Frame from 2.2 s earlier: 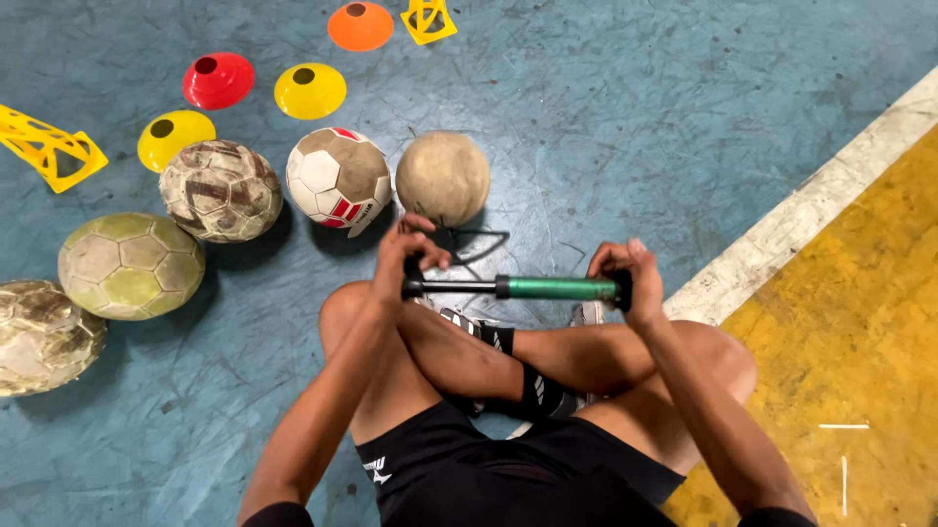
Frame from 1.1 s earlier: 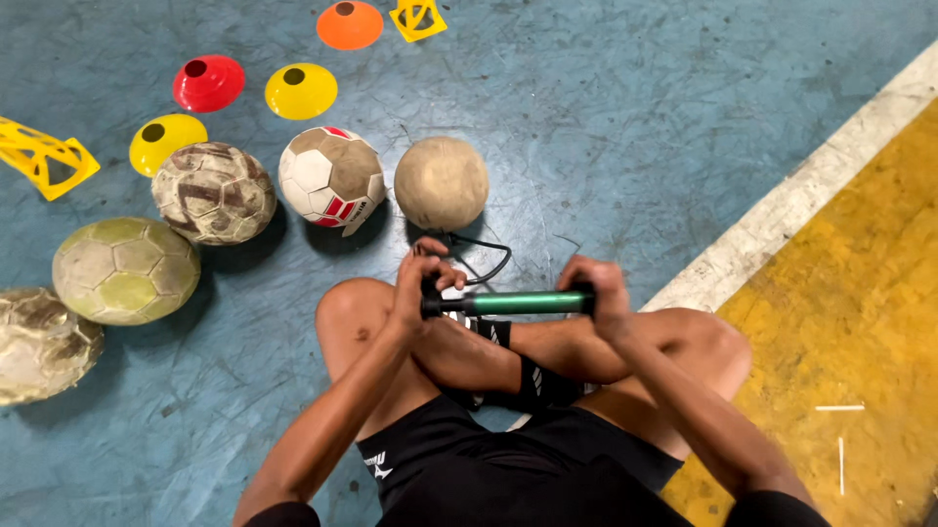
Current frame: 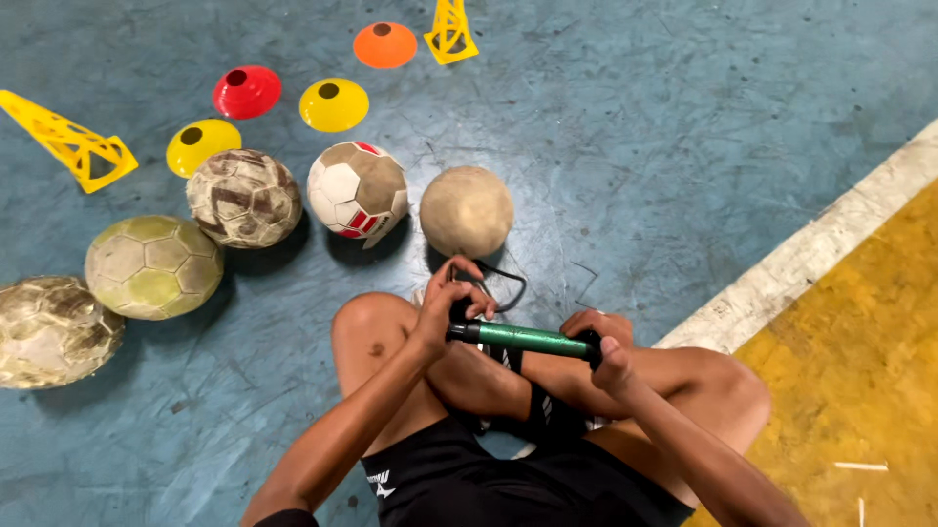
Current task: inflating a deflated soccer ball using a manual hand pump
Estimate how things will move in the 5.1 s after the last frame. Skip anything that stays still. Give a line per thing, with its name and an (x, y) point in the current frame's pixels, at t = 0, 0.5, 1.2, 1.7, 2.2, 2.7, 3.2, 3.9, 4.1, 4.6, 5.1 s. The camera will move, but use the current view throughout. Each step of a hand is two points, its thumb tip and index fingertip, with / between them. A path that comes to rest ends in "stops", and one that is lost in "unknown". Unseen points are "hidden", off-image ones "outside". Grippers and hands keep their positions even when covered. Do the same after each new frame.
green and black hand pump with hose: (519, 340) (558, 310) (546, 311) (540, 337) (564, 307) (523, 334) (555, 301) (523, 328) (559, 309) (520, 339) (550, 310)
left hand: (470, 286)/(480, 274) (425, 258)/(433, 249) (443, 261)/(450, 245) (477, 288)/(484, 275) (446, 256)/(455, 235) (475, 281)/(485, 264) (422, 249)/(431, 234) (467, 279)/(472, 269) (426, 259)/(431, 245) (474, 296)/(476, 283) (417, 254)/(428, 238)
right hand: (609, 334)/(565, 338) (661, 283)/(626, 301) (645, 284)/(614, 295) (636, 337)/(596, 330) (661, 285)/(633, 302) (609, 328)/(573, 333) (657, 278)/(628, 293) (603, 308)/(576, 315) (670, 285)/(637, 297) (613, 326)/(576, 330) (652, 298)/(621, 311)

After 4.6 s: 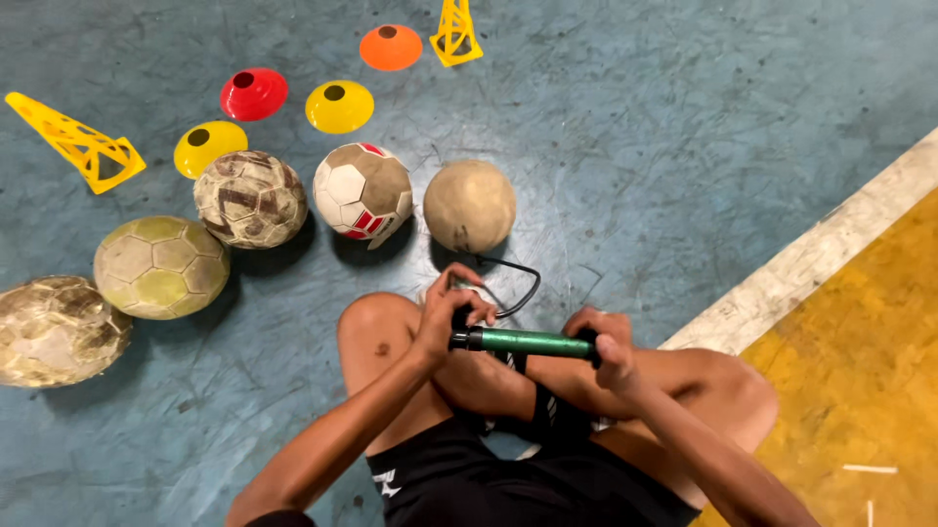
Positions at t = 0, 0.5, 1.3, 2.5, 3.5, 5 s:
green and black hand pump with hose: (520, 341) (551, 313) (541, 318) (539, 320) (519, 280) (519, 280)
plain beige soccer ball: (469, 206) (469, 206) (469, 206) (469, 206) (504, 219) (494, 216)
left hand: (475, 298)/(477, 285) (418, 256)/(429, 241) (424, 265)/(434, 245) (435, 272)/(447, 257) (516, 231)/(465, 190) (445, 190)/(461, 189)
right hand: (613, 328)/(576, 332) (652, 301)/(621, 313) (650, 303)/(611, 310) (662, 307)/(611, 312) (584, 289)/(589, 291) (529, 192)/(520, 182)

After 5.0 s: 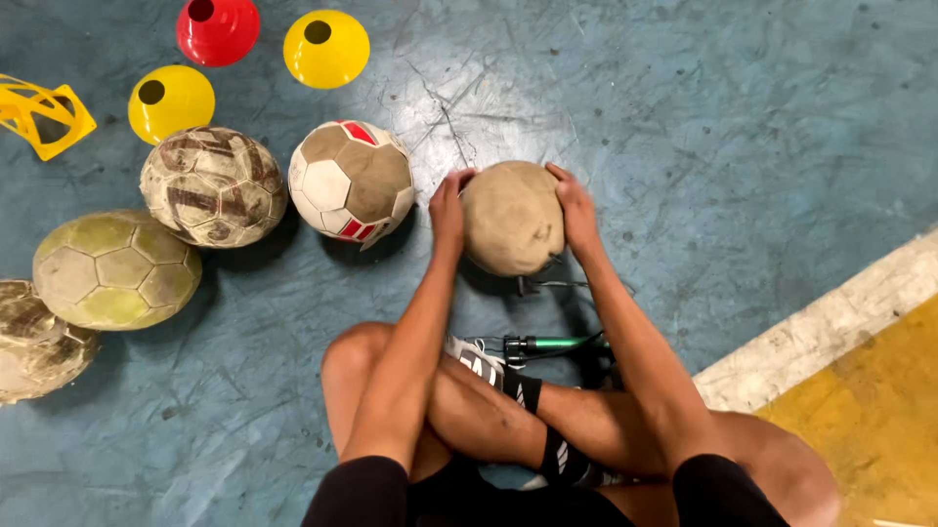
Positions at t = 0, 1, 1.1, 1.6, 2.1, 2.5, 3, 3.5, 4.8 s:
green and black hand pump with hose: (551, 344) (551, 344) (551, 344) (551, 344) (551, 344) (551, 344) (551, 344) (551, 344) (570, 346)
plain beige soccer ball: (511, 218) (530, 172) (526, 177) (533, 178) (528, 196) (542, 194) (546, 205) (559, 201) (505, 240)
left hand: (452, 172)/(473, 169) (480, 175)/(467, 172) (501, 164)/(466, 148) (458, 139)/(446, 131) (507, 193)/(480, 165) (507, 175)/(488, 164) (492, 180)/(487, 187) (440, 174)/(441, 167) (541, 246)/(543, 210)
right hand: (560, 184)/(548, 166) (588, 185)/(592, 172) (581, 183)/(595, 168) (612, 170)/(593, 178) (591, 191)/(587, 183) (632, 177)/(597, 191) (622, 212)/(582, 207) (603, 239)/(569, 239) (535, 256)/(565, 252)

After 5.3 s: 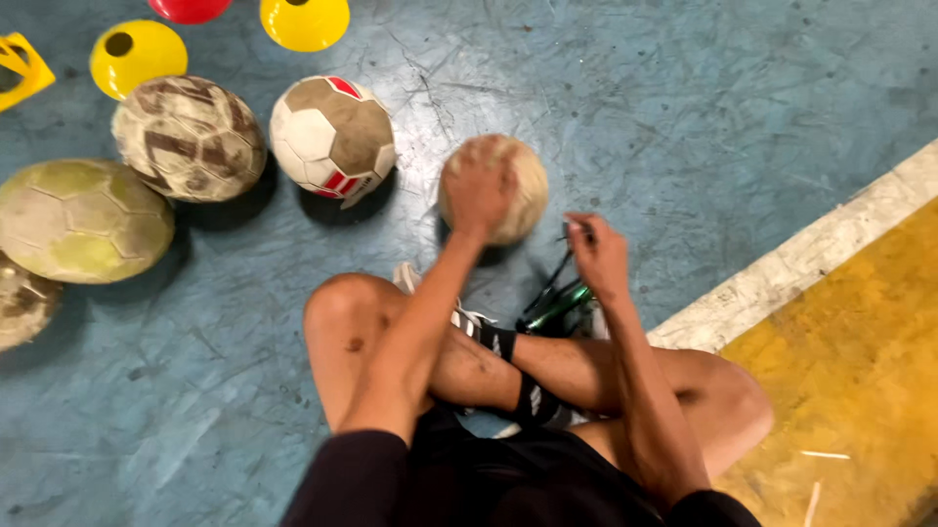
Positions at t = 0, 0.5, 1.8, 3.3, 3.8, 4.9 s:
green and black hand pump with hose: (554, 307) (560, 309) (672, 270) stops
plain beige soccer ball: (494, 190) (481, 177) (600, 45) (600, 131) (761, 77) (720, 46)
left hand: (513, 170)/(513, 154) (472, 148)/(475, 126) (472, 32)/outside (386, 132)/(388, 82) (560, 127)/outside (578, 99)/outside
right hand: (570, 221)/(574, 224) (555, 313)/(546, 277) (718, 40)/(714, 1) (731, 147)/(662, 120) (928, 136)/(895, 0) (875, 100)/outside

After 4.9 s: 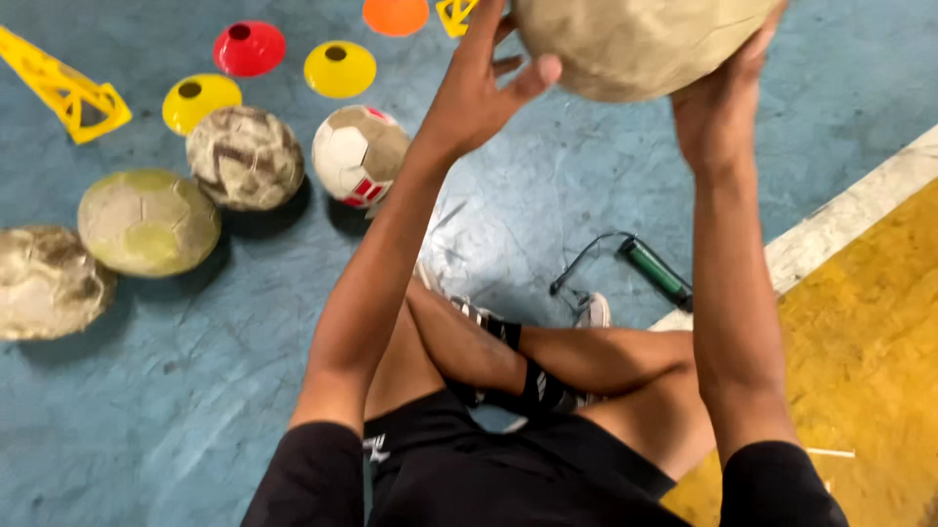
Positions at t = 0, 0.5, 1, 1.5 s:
plain beige soccer ball: (642, 32) (527, 177) (500, 211) (493, 186)
left hand: (553, 63)/outside (511, 172)/(469, 142) (507, 208)/(464, 179) (509, 180)/(461, 151)
right hand: (740, 56)/outside (544, 213)/(593, 143) (515, 220)/(543, 205) (570, 275)/(553, 275)

